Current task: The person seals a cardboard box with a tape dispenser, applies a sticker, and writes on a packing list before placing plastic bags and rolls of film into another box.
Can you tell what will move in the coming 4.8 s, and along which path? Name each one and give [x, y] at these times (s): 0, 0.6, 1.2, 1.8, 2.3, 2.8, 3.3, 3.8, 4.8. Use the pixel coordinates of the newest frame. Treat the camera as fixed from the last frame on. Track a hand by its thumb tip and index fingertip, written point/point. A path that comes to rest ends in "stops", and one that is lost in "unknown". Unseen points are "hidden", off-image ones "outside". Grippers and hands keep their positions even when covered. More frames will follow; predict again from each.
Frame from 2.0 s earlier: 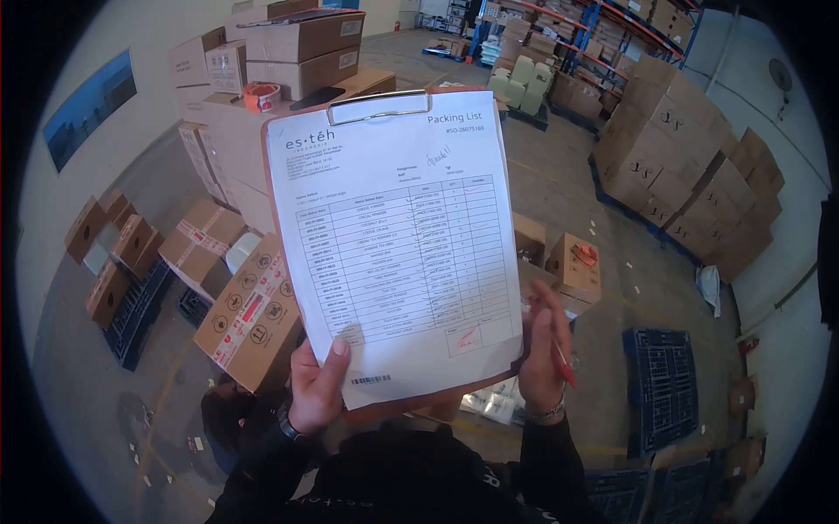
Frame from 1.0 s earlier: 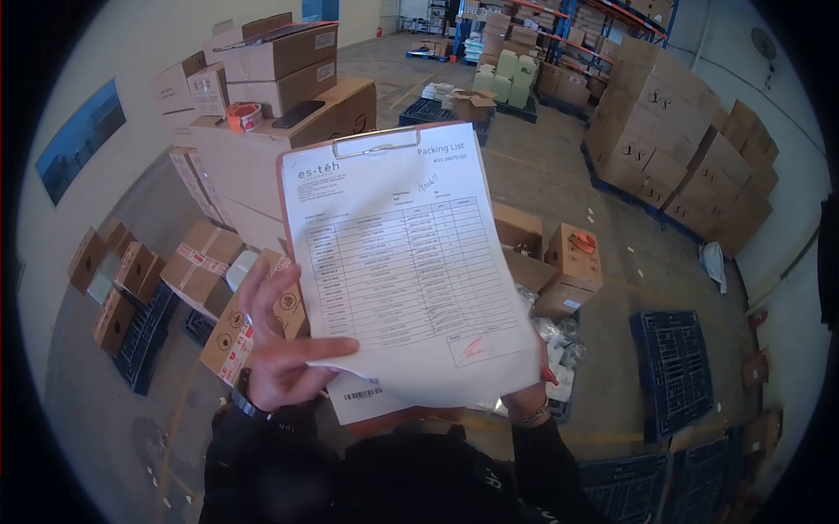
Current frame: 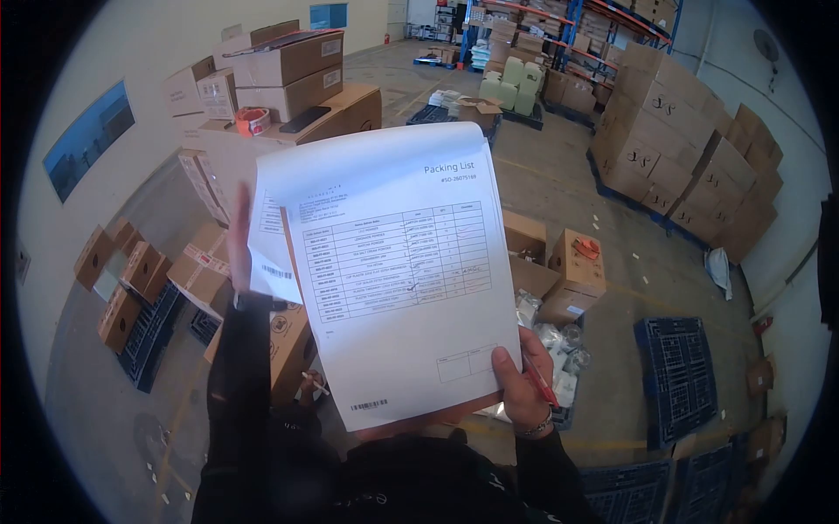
clipboard with packing list: [400, 282] [396, 275] [393, 280] [403, 299] [430, 305] [446, 330] [293, 312] [281, 307] [281, 307]
red pen: [540, 381] [539, 383] [531, 387] [552, 368] [591, 330] [539, 338] [340, 300] [270, 281] hidden
left hand: [254, 199]/[286, 185] [275, 283]/[316, 255] [337, 332]/[334, 284] [354, 358]/[346, 297] [390, 358]/[383, 317] [425, 356]/[419, 340] [274, 328]/[275, 323] [267, 348]/[249, 348] [481, 399]/[476, 408]
right hand: [498, 352]/[500, 327] [498, 351]/[499, 327] [515, 356]/[514, 331] [521, 332]/[525, 338] [602, 302]/[577, 303] [516, 333]/[508, 336] [342, 292]/[342, 289] [277, 301]/[273, 278] [520, 406]/[527, 410]

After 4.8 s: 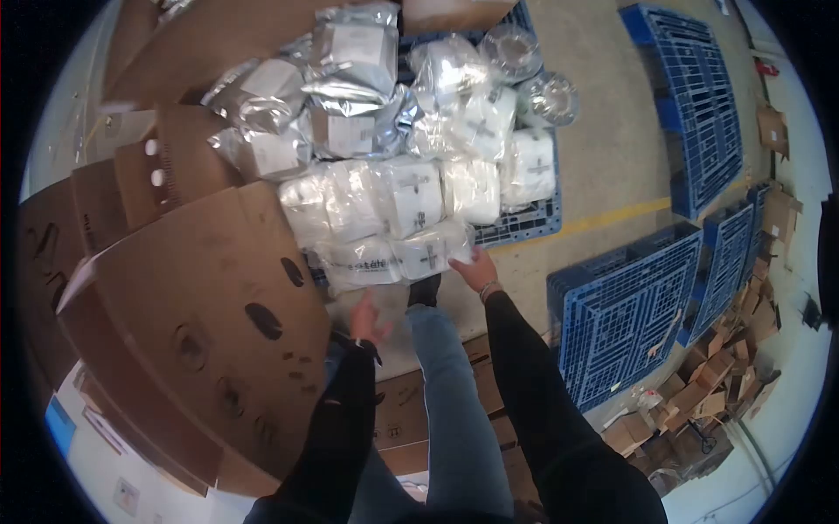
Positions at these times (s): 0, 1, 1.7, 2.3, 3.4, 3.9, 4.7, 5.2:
wrapped pack of plastic bags: [361, 265] [377, 327] [214, 501] [168, 507] hidden hidden hidden [264, 362]
wrapped pack of plastic bags: [431, 252] [502, 302] [220, 392] [225, 368] stops
printed film roll: [509, 55] [509, 55] [509, 55] [509, 55] [509, 55] [514, 54] hidden [106, 441]
printed film roll: [548, 100] [548, 100] [548, 100] [548, 100] [548, 100] [552, 102] [242, 412] [128, 320]
left hand: [367, 290]/[373, 295] [408, 354]/[389, 330] outside/[224, 500] outside/[178, 504] [500, 112]/[505, 77] [510, 74]/[527, 53] unknown
right hand: [448, 262]/[469, 249] [504, 340]/[526, 301] [206, 397]/[211, 368] [144, 372]/[134, 334] [552, 127]/[564, 98] [555, 120]/[563, 104] outside/[259, 492] [109, 358]/[117, 326]

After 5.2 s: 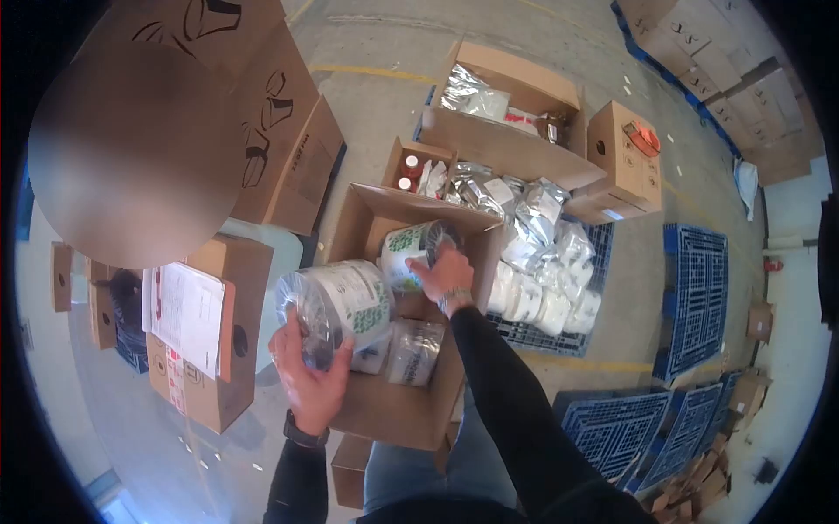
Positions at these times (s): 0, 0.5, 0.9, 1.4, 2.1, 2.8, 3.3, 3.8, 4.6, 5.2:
printed film roll: [336, 307] [378, 335] [396, 268] [402, 239] hidden hidden hidden [401, 244] stops
printed film roll: [417, 255] [448, 256] [452, 255] [451, 253] hidden hidden hidden hidden [447, 257] [447, 257]
wrapped pack of plastic bags: [495, 291] [495, 291] [495, 291] [495, 291] [495, 291] [495, 291] [493, 298] [509, 331] [373, 305] [376, 309]
wrapped pack of plastic bags: [522, 303] [522, 303] [522, 303] [522, 303] [522, 303] [522, 303] [515, 300] [526, 327] [442, 337] [425, 323]
left hand: [342, 347]/[296, 309] [372, 377]/[340, 329] [385, 283]/[365, 259] [420, 252]/[393, 235] [555, 302]/[544, 283] [512, 280]/[507, 266] [508, 297]/[497, 272] [516, 334]/[512, 328] [379, 305]/[379, 299] [382, 338]/[389, 317]
right hand: [412, 262]/[441, 254] [443, 265]/[458, 243] [448, 260]/[454, 249] [433, 256]/[452, 240] [678, 303]/[679, 290] [643, 308]/[653, 300] [526, 285]/[524, 276] [532, 325]/[530, 316] [439, 334]/[445, 304] [407, 359]/[414, 333]

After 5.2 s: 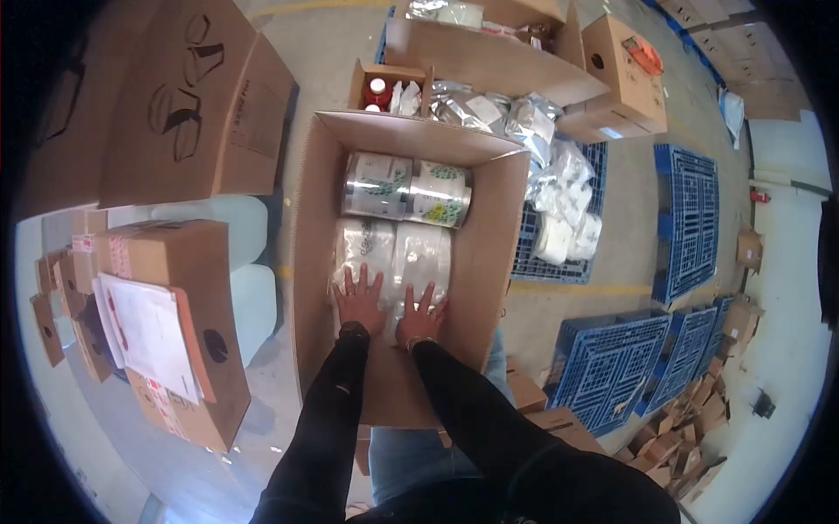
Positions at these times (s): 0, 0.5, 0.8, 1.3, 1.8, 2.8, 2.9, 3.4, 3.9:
wrapped pack of plastic bags: [363, 266] [366, 256] [371, 243] stops
wrapped pack of plastic bags: [422, 271] [424, 263] hidden hidden hidden [426, 245] stops
wrapped pack of plastic bags: [553, 240] [553, 240] [553, 240] [553, 240] [559, 240] [362, 299] [365, 306] [366, 302] hidden
wrapped pack of plastic bags: [585, 236] [585, 236] [585, 236] [585, 236] [587, 242] [435, 302] [426, 314] stops
left hand: [376, 301]/[380, 273] [386, 294]/[377, 259] [485, 272]/[463, 243] [559, 239]/[543, 236] [567, 247]/[558, 240] [364, 309]/[336, 267] [362, 314]/[342, 276] [397, 320]/[371, 295] [561, 246]/[530, 233]
right hand: [409, 318]/[411, 287] [390, 286]/[413, 266] [556, 289]/[572, 256] [590, 248]/[597, 249] [588, 242]/[587, 243] [404, 325]/[401, 322] [390, 327]/[393, 319] [401, 331]/[399, 312] [584, 221]/[583, 227]

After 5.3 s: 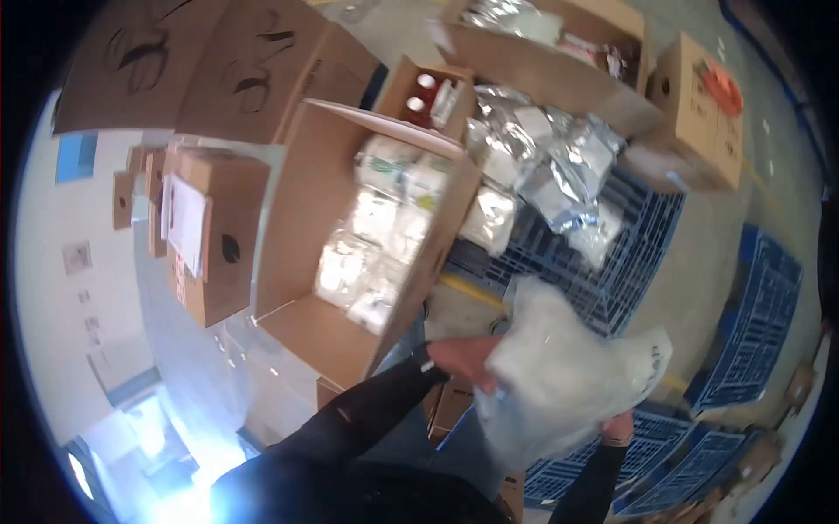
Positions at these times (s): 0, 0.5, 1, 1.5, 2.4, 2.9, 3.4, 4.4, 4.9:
wrapped pack of plastic bags: [632, 371] [343, 253] [404, 232] stops
wrapped pack of plastic bags: [544, 373] [274, 252] [316, 300] [354, 212] stops
wrapped pack of plastic bags: [596, 233] [596, 233] [596, 233] [596, 233] [596, 233] [595, 235] [594, 287] [331, 266] [349, 273]
wrapped pack of plastic bags: [489, 219] [489, 219] [489, 219] [489, 219] [489, 219] [497, 217] [528, 355] [250, 354] [276, 336]
left hand: [496, 396]/[542, 343] [228, 285]/[230, 241] [245, 302]/[250, 262] [252, 264]/[256, 229] [536, 254]/[514, 233] [504, 230]/[482, 200] [510, 365]/[518, 355] [226, 375]/[253, 357] [246, 360]/[275, 339]
right hand: [593, 404]/[599, 382] [326, 268]/[355, 250] [333, 237]/[333, 251] [344, 232]/[372, 204] [603, 267]/[609, 269] [588, 239]/[587, 240] [598, 322]/[607, 303] [355, 277]/[342, 265] [330, 281]/[337, 244]

